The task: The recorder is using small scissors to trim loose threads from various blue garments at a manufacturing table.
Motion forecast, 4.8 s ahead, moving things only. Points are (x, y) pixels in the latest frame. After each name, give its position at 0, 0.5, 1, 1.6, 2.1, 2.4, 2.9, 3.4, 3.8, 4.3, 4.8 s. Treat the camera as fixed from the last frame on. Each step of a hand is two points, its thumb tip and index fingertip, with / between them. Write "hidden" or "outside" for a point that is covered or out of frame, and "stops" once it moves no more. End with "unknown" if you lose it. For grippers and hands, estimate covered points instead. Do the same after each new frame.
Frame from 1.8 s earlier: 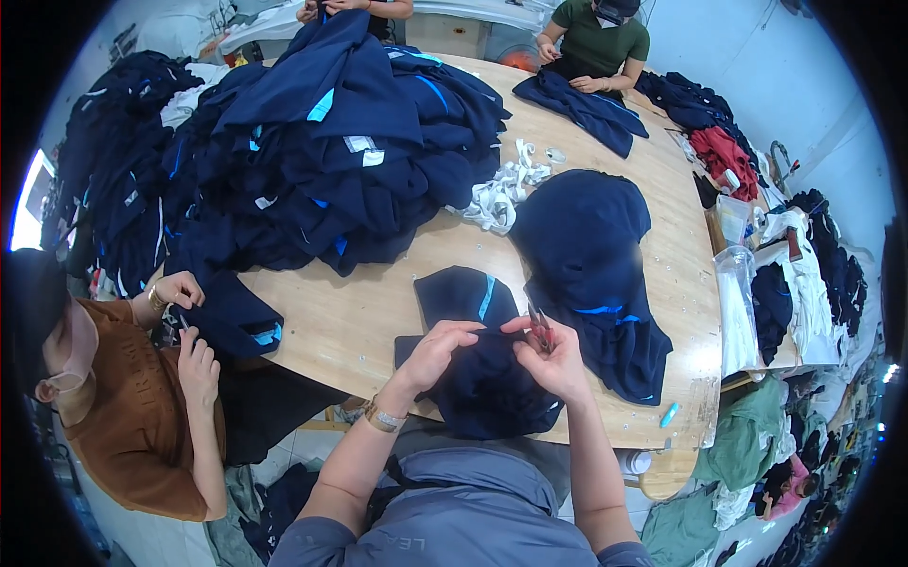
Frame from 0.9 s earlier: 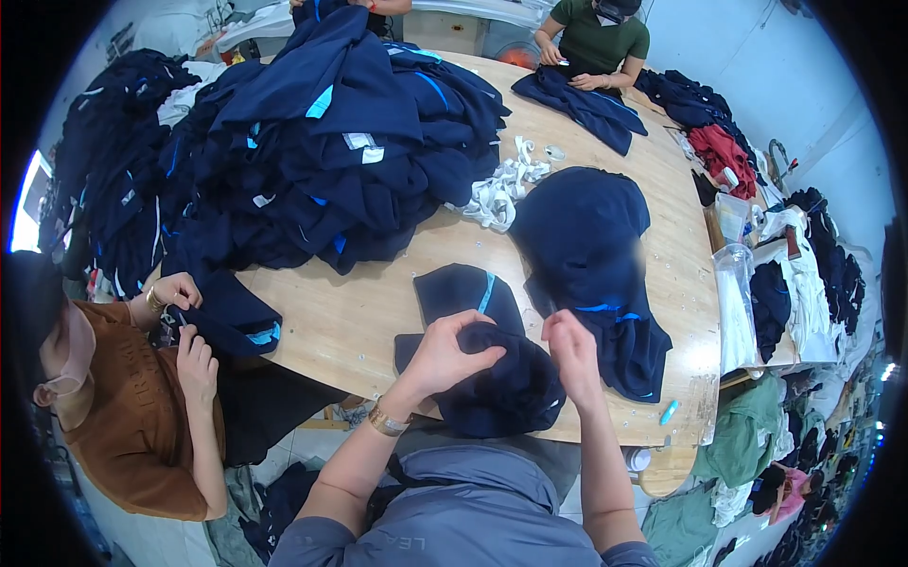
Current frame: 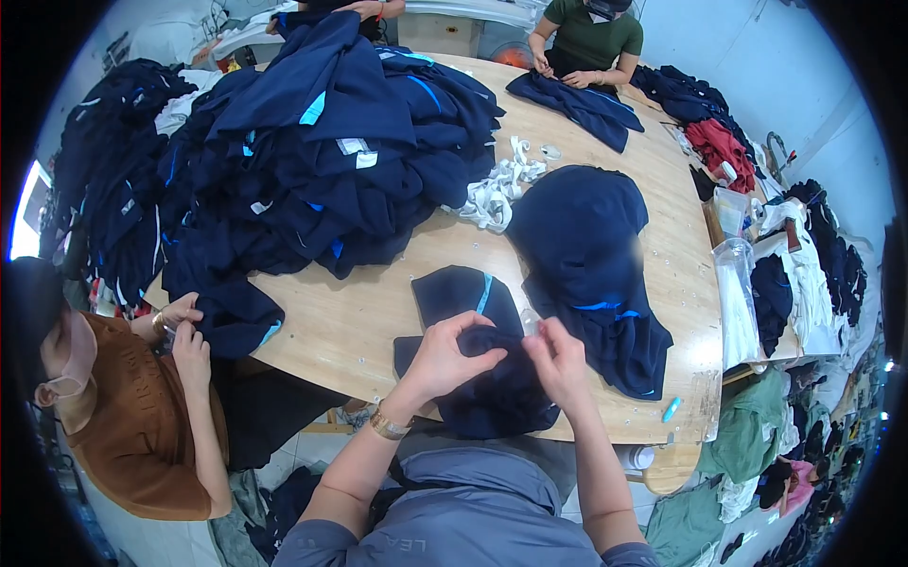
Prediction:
red-handled thread snips: (539, 327) (562, 304) (579, 307) (555, 305) (524, 325) (520, 329) (526, 332) (534, 341) (524, 351) (524, 349) (540, 335)
left hand: (501, 354)/(491, 334) (494, 353)/(490, 334) (486, 358)/(475, 334) (457, 296)/(487, 306) (469, 309)/(468, 301) (454, 293)/(478, 305) (487, 333)/(488, 310) (486, 352)/(493, 322) (487, 358)/(497, 327) (488, 356)/(498, 326) (490, 344)/(496, 312)
right hand: (528, 335)/(539, 342) (529, 315)/(529, 317) (546, 314)/(552, 312) (538, 318)/(544, 300) (504, 330)/(501, 317) (502, 325)/(503, 319) (499, 342)/(504, 306) (517, 350)/(542, 346) (513, 366)/(540, 354) (513, 365)/(540, 353) (518, 352)/(534, 334)

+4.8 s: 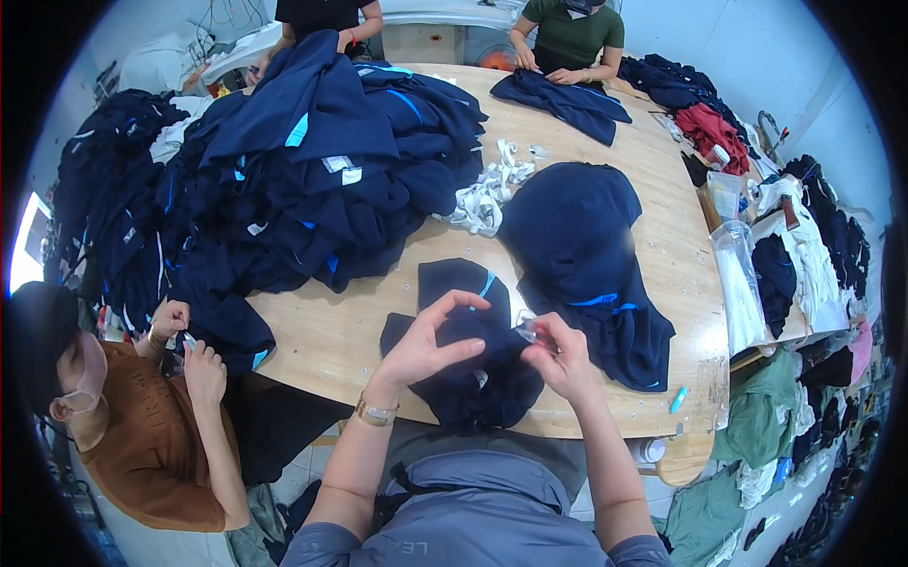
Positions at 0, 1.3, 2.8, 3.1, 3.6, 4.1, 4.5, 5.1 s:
red-handled thread snips: (532, 335) (551, 329) (586, 303) (525, 340) (549, 302) (528, 340) (520, 342) (517, 339)
left hand: (482, 347)/(486, 315) (499, 348)/(496, 334) (465, 343)/(478, 327) (489, 345)/(496, 335) (498, 361)/(495, 344) stops
right hand: (511, 353)/(527, 333) (525, 328)/(529, 315) (548, 309)/(544, 307) (510, 337)/(510, 327) (526, 308)/(528, 308) (518, 354)/(542, 346) (512, 355)/(537, 344) (494, 342)/(494, 324)

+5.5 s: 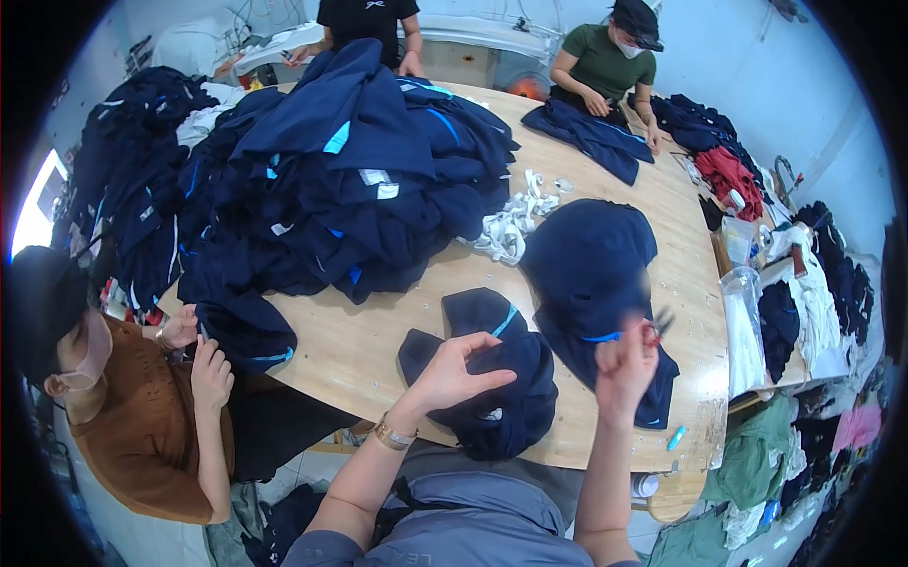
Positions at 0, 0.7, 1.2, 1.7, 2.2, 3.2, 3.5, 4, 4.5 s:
navy shorts with light blue trim: (488, 374) (466, 368) (506, 368) (490, 363) (489, 364) (477, 377) (483, 374) stops
red-handled thread snips: (655, 330) (587, 342) (628, 359) (598, 358) (593, 362) (511, 352) (533, 336) (556, 352) (581, 340)
left hand: (512, 380)/(505, 357) (527, 399)/(517, 371) (473, 359)/(452, 302) (514, 378)/(515, 360) (483, 363)/(474, 352) (478, 357)/(483, 342) (483, 357)/(487, 341) (495, 363)/(484, 335) (483, 355)/(477, 341)
right hand: (636, 324)/(626, 328) (560, 364)/(572, 348) (595, 355)/(614, 352) (559, 360)/(572, 353) (564, 361)/(569, 360) (503, 365)/(529, 364) (523, 349)/(532, 348) (552, 349)/(553, 339) (575, 339)/(578, 329)

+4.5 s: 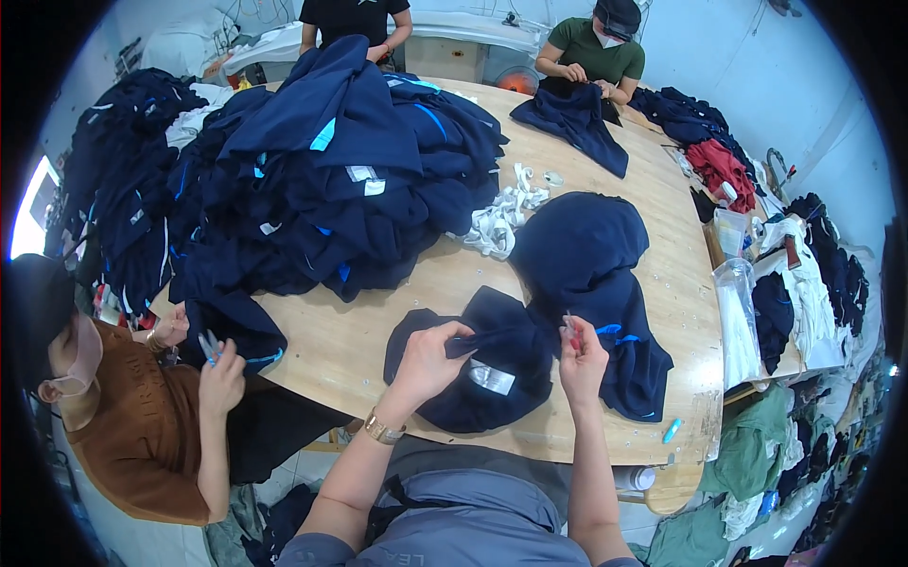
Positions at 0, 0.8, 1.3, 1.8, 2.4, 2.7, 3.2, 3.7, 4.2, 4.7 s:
navy shorts with light blue trim: (475, 363) (483, 357) (481, 357) (466, 335) (463, 335) (459, 333) (465, 334) (454, 355) stops
red-handled thread snips: (572, 333) (586, 305) (587, 300) (539, 348) (536, 313) (521, 318) (504, 384) (585, 401) (575, 393) (575, 393)
left hand: (474, 349)/(467, 335) (481, 393)/(464, 355) (496, 382)/(485, 365) (412, 316)/(428, 307) (474, 340)/(475, 319) (480, 340)/(487, 339) (472, 338)/(477, 331) (405, 391)/(403, 371) (411, 354)/(376, 325) (368, 343)/(350, 328)
right hand: (566, 332)/(569, 322) (561, 315)/(565, 309) (563, 303)/(567, 287) (512, 347)/(519, 343) (505, 318)/(505, 326) (495, 321)/(493, 332) (497, 381)/(495, 366) (580, 402)/(584, 402) (472, 358)/(480, 347) (643, 314)/(641, 314)

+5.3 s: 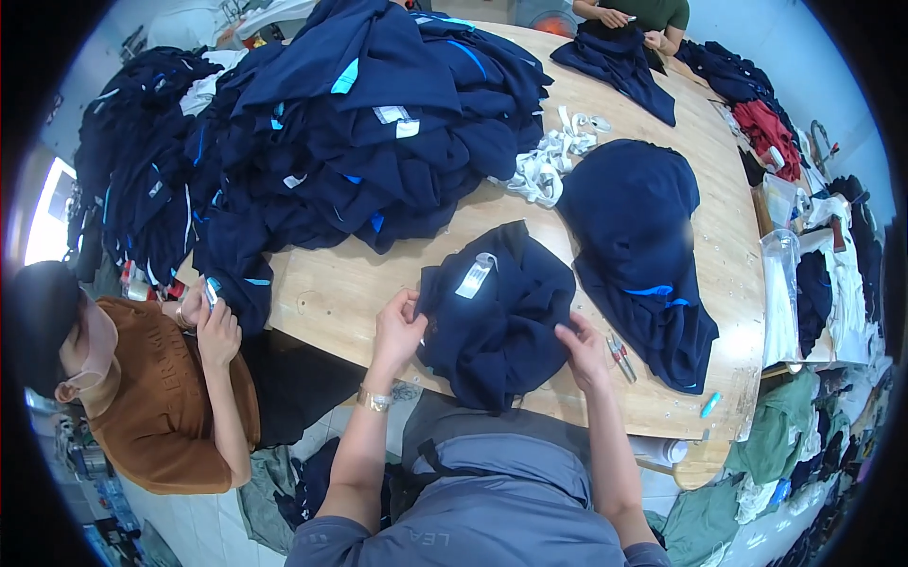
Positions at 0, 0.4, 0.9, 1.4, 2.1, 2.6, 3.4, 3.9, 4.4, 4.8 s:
navy shorts with light blue trim: (497, 315) (487, 309) (491, 311) (490, 320) (512, 361) (479, 331) (513, 287) (512, 272) (507, 270) (499, 299)
left hand: (423, 317)/(420, 302) (423, 323)/(419, 305) (471, 325)/(467, 320) (430, 331)/(422, 320) (491, 378)/(511, 384) (407, 253)/(422, 256) (550, 311)/(538, 276) (455, 213)/(496, 217) (466, 193)/(484, 193) (565, 211)/(570, 216)
right hand: (563, 325)/(564, 315) (549, 306)/(555, 290) (570, 316)/(578, 305) (569, 330)/(554, 325) (540, 402)/(533, 353) (525, 347)/(496, 341) (597, 231)/(597, 224) (575, 194)/(581, 195) (585, 213)/(585, 210) (539, 265)/(537, 194)

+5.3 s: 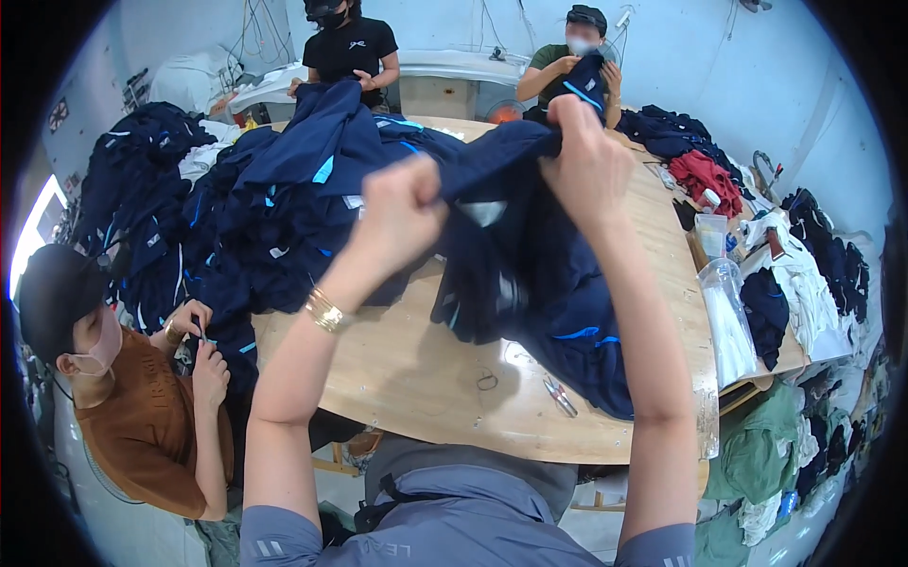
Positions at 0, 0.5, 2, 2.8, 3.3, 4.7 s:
navy shorts with light blue trim: (497, 227) (468, 220) (438, 376) (413, 366) (408, 365) (400, 364)
red-handled thread snips: (560, 397) (560, 397) (552, 399) (522, 364) (502, 381) (504, 360)
left hand: (426, 201)/(408, 193) (314, 124)/(313, 117) (477, 314)/(474, 318) (467, 357)/(458, 337) (472, 377)/(457, 340) (457, 385)/(454, 341)
right hand: (556, 146)/(562, 120) (626, 189)/(624, 165) (566, 409)/(566, 405) (509, 368)/(499, 379) (491, 393)/(506, 400) (486, 375)/(508, 380)

